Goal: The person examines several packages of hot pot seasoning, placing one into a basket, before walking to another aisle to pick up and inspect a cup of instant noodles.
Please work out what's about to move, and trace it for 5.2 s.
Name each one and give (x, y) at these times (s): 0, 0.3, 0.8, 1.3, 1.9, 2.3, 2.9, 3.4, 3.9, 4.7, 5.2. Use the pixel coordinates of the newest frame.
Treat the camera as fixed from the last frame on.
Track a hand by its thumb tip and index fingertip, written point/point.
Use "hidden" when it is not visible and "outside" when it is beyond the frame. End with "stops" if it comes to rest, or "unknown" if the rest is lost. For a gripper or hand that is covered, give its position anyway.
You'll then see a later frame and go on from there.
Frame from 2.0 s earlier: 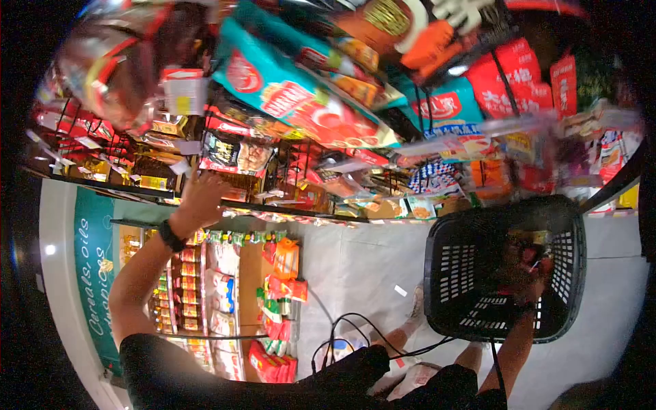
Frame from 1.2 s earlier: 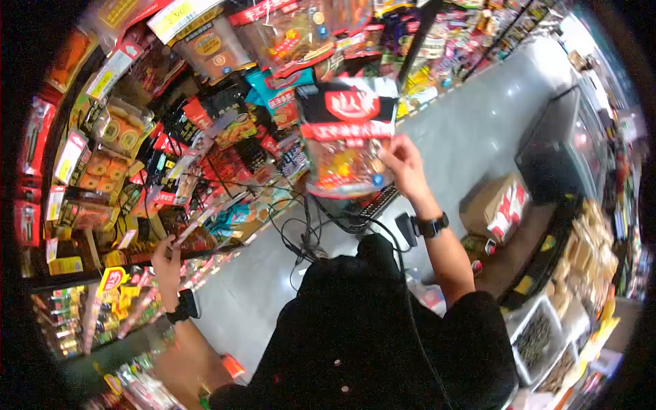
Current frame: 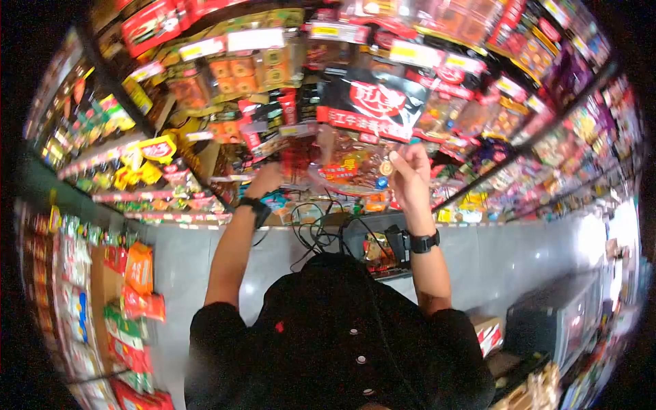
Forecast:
black and red hot pot seasoning packet: (364, 131) (372, 135) (310, 203) (352, 156) (484, 14) (507, 57) (533, 59) (508, 118) (476, 150) (452, 120) (448, 110)
left hand: (287, 175)/(281, 175) (260, 246)/(257, 248) (305, 240)/(300, 219) (333, 192)/(331, 167) (435, 71)/(400, 22) (466, 90)/(448, 44) (515, 67)/(507, 46) (497, 134)/(496, 112) (463, 164)/(461, 147) (441, 136)/(429, 116) (440, 121)/(429, 101)
right hand: (393, 153)/(409, 158) (398, 158)/(416, 162) (339, 226)/(355, 225) (362, 202)/(377, 166) (509, 101)/(517, 52) (505, 120)/(542, 95) (500, 95)/(548, 78) (478, 142)/(518, 127) (459, 172)/(495, 157) (435, 148)/(472, 123) (473, 68)/(479, 64)

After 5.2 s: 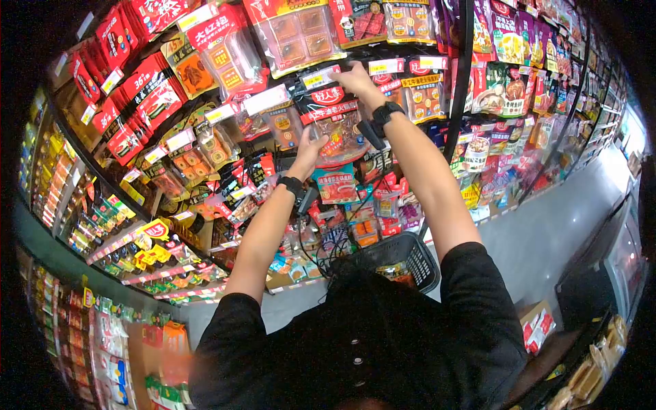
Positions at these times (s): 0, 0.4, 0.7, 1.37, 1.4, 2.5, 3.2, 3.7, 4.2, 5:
black and red hot pot seasoning packet: (332, 123) (329, 122) (326, 121) (329, 120) (328, 120) (314, 126) (315, 123) (312, 123) (314, 122) (307, 129)
left hand: (327, 136)/(318, 124) (322, 140)/(310, 127) (320, 137)/(311, 124) (323, 128)/(318, 119) (323, 128)/(318, 118) (295, 274)/(293, 271) (234, 259)/(234, 255) (215, 244)/(219, 242) (238, 244)/(243, 242) (223, 237)/(227, 235)
right hand: (330, 75)/(346, 67) (339, 60)/(327, 64) (335, 80)/(323, 73) (331, 99)/(325, 81) (331, 101)/(324, 84) (311, 118)/(311, 92) (312, 174)/(311, 153) (339, 143)/(338, 149) (347, 144)/(337, 148) (334, 155)/(331, 146)

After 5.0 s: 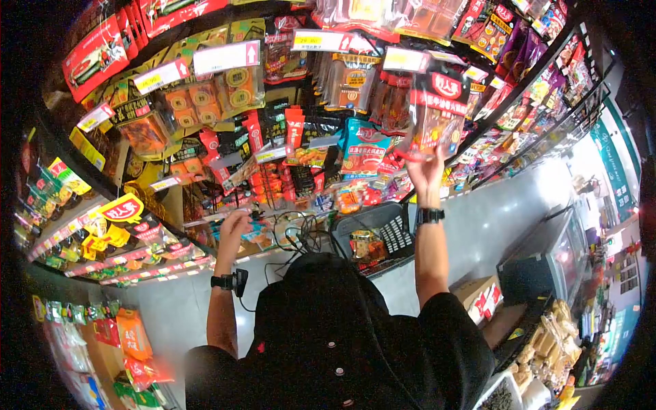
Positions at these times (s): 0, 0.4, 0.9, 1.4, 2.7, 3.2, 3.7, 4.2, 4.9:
black and red hot pot seasoning packet: (437, 115) (376, 140) (322, 116) (325, 109) (318, 95) (319, 91) (307, 82) (298, 75) (298, 75)
left hand: (245, 219)/(248, 214) (282, 122)/(280, 102) (311, 77)/(292, 41) (313, 55)/(303, 14) (295, 73)/(302, 28) (299, 70)/(307, 25) (277, 100)/(290, 69) (297, 136)/(308, 111) (379, 344)/(412, 309)
right hand: (442, 147)/(425, 132) (391, 176)/(385, 161) (341, 156)/(332, 147) (345, 146)/(335, 133) (327, 126)/(315, 113) (330, 123)/(316, 112) (315, 97)/(306, 91) (307, 108)/(293, 116) (371, 192)/(361, 189)

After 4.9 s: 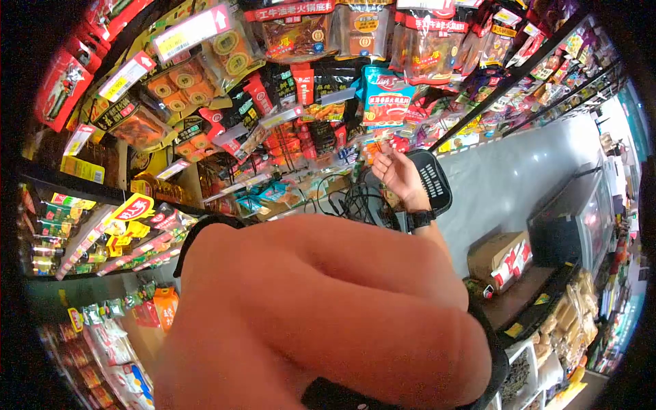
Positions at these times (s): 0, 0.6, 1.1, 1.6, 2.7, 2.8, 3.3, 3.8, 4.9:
left hand: (387, 392)/(429, 364) (424, 369)/(455, 341) (449, 392)/(475, 366) (450, 394)/(470, 370) (500, 227)/(484, 193) (456, 172)/(434, 166) (466, 170)/(456, 175) (443, 289)/(446, 280) (366, 266)/(367, 265)
right hand: (397, 151)/(385, 147) (391, 157)/(379, 155) (408, 166)/(400, 163) unknown

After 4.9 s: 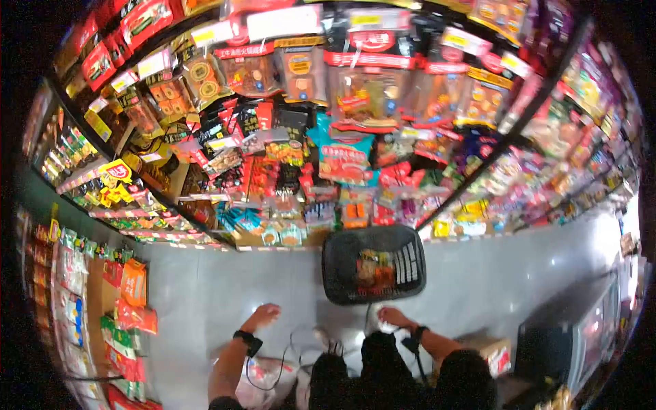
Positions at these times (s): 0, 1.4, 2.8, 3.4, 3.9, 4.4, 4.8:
yellow 65° hot pot seasoning packet: (373, 266) (367, 272) (439, 234) (333, 255) (248, 290) (225, 303) (211, 311)
left hand: (276, 313)/(281, 313) (333, 273)/(324, 267) (319, 312)/(319, 300) (346, 293)/(342, 282) (243, 322)/(249, 316) (218, 333)/(226, 331) (204, 334)/(213, 333)
right hand: (383, 312)/(379, 312) (369, 280)/(368, 276) (445, 268)/(446, 247) (370, 295)/(360, 271) (258, 330)/(257, 309) (231, 335)/(227, 318) (216, 339)/(215, 328)

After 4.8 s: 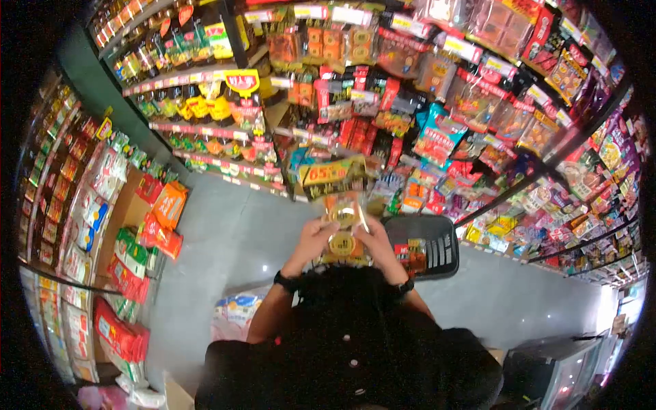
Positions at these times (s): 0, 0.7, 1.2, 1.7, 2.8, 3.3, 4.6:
yellow 65° hot pot seasoning packet: (340, 210) (295, 213) (358, 196) (425, 212) (445, 272) (439, 255) (425, 251)
left hand: (336, 224)/(339, 227) (298, 232)/(302, 230) (361, 234)/(359, 215) (423, 235)/(421, 230) (440, 276)/(434, 271) (447, 267)/(443, 255) (431, 269)/(424, 252)
right hand: (354, 227)/(350, 220) (314, 218)/(307, 220) (376, 204)/(365, 196) (435, 231)/(430, 216) (460, 281)/(451, 267) (449, 289)/(439, 273) (440, 280)/(430, 273)

